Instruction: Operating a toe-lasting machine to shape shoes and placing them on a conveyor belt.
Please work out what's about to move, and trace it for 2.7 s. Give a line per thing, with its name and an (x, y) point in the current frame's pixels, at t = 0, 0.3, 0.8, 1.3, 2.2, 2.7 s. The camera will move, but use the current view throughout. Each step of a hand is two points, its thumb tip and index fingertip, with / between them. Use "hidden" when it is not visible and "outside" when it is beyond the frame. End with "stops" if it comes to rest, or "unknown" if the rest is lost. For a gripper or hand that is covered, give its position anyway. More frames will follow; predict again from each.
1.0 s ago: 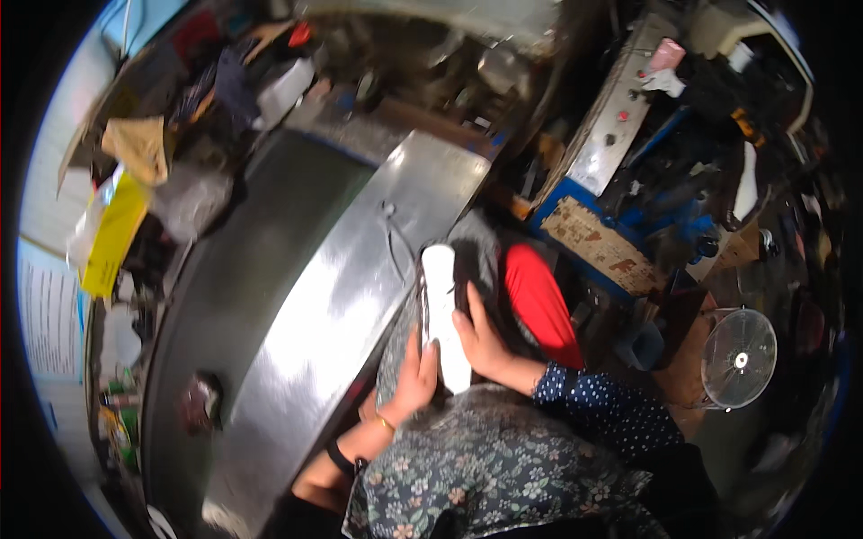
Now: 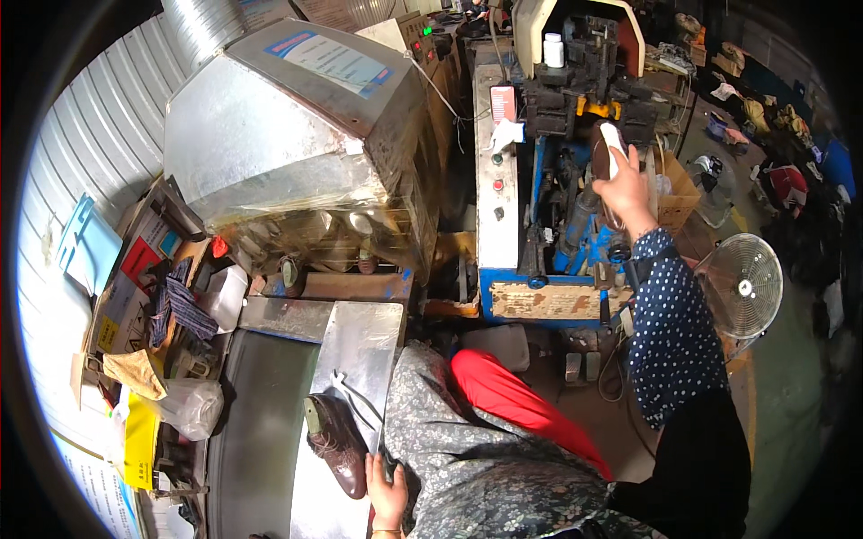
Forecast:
brown leather shoe on a last with white insole: (337, 443) (337, 443) (337, 443) (333, 440) (408, 385) (621, 164)
brown leather shoe on a last with white insole: (610, 164) (547, 206) (434, 448) (372, 354) (335, 266) (335, 266)
left hand: (401, 469)/(379, 454) (431, 423)/(426, 406) (420, 422)/(430, 420) (337, 450)/(323, 441) (388, 417)/(377, 395) (452, 449)/(451, 439)
right hand: (601, 186)/(613, 149) (565, 267)/(573, 210) (466, 435)/(443, 415) (414, 342)/(405, 337) (414, 400)/(408, 360) (614, 182)/(623, 147)

